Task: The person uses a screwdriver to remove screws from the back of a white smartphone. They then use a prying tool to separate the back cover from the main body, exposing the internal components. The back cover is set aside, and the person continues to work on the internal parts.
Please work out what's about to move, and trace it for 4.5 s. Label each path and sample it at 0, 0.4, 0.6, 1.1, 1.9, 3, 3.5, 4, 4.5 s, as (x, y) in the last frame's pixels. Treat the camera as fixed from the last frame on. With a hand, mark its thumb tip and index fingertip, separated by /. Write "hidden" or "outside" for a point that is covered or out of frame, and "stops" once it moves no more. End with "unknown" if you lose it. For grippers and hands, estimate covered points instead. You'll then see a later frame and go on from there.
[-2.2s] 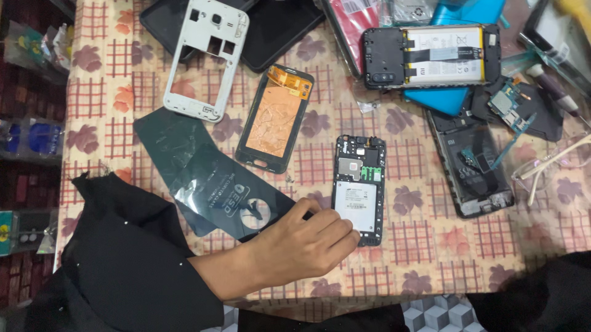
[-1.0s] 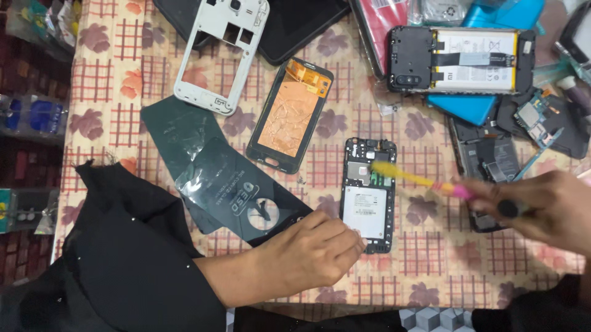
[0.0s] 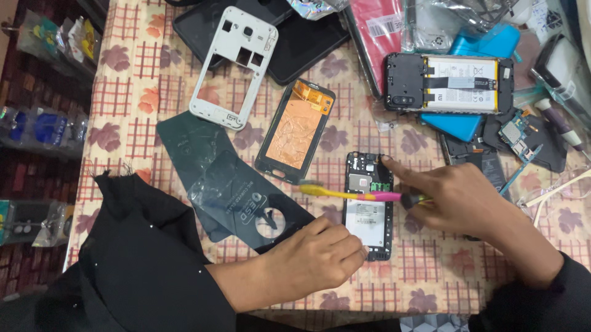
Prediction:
yellow and pink toothbrush: (366, 196) (435, 184) (442, 186) (445, 240) (414, 229) (544, 120) (539, 118) stops
blue phone circuit board: (519, 136) (519, 136) (519, 136) (519, 136) (519, 136) (519, 136) (519, 136) (520, 138) (548, 143)
green screwdriver with black cap: (418, 200) (502, 196) (494, 201) (513, 243) (484, 239) outside outside (559, 163) (585, 207)
left hand: (343, 262)/(355, 251) (354, 268)/(354, 215) (355, 264)/(347, 204) (355, 260)/(348, 199) (331, 246)/(348, 202) (347, 244)/(353, 203) (346, 246)/(350, 205) (351, 281)/(349, 206) (349, 272)/(349, 207)
right hand: (408, 209)/(388, 160) (473, 208)/(462, 184) (473, 215)/(476, 204) (495, 245)/(479, 238) (458, 247)/(442, 239) (568, 153)/(575, 148) (564, 187)/(559, 176) (515, 171)/(553, 147) outside

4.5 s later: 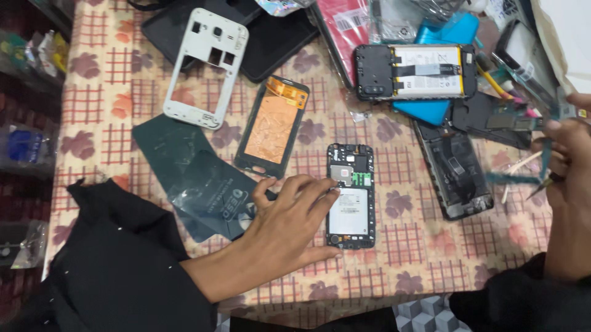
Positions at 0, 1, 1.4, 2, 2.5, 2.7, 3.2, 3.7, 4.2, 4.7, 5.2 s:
blue phone circuit board: (513, 120) (355, 169) (356, 171) (355, 167) (351, 163) stops
green screwdriver with black cap: (552, 178) (396, 202) (390, 209) (389, 196) (390, 191) (389, 195) (377, 212) (367, 241) (372, 239) (372, 239) (374, 247)
left hand: (335, 258)/(330, 194) (336, 259)/(336, 188) (338, 257)/(338, 190) (339, 254)/(335, 196) (337, 249)/(330, 181) (338, 249)/(331, 178) (336, 249)/(331, 175) (338, 247)/(333, 191) (339, 245)/(333, 190) stops
right hand: (553, 128)/(573, 101) (377, 206)/(371, 182) (381, 218)/(376, 197) (374, 206)/(375, 186) (375, 196)/(381, 178) (375, 201)/(378, 182) (367, 228)/(366, 199) (371, 250)/(352, 230) (372, 248)/(353, 228) (374, 245)/(352, 222) (382, 253)/(353, 223)

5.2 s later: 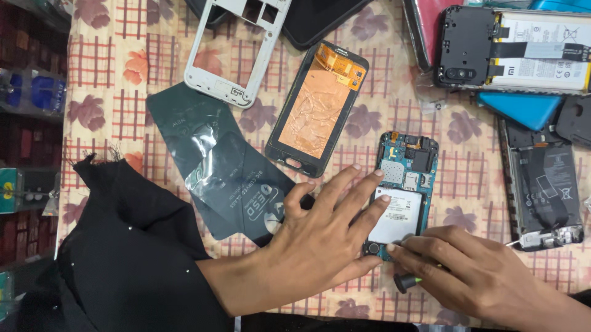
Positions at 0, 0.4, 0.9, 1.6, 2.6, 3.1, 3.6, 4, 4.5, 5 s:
yellow and pink toothbrush: hidden hidden hidden hidden outside (450, 190) (440, 200) (469, 197) (478, 273) (473, 266)
green screwdriver with black cap: (417, 279) (417, 282) (443, 283) (447, 238) (478, 225) (493, 219) (483, 230) (521, 255) (566, 284) (555, 281)
left hand: (377, 266)/(377, 202) (378, 263)/(378, 200) (378, 263)/(376, 199) (376, 270)/(371, 213) (374, 275)/(370, 213) (378, 270)/(373, 208) stops
right hand: (426, 286)/(396, 246) (434, 282)/(406, 256) (432, 297)/(410, 259) (451, 240)/(419, 200) (517, 231)/(478, 196) (510, 227)/(460, 186) (496, 213)/(463, 193) (557, 226)/(499, 203) (558, 251)/(507, 259) (548, 245)/(490, 251)

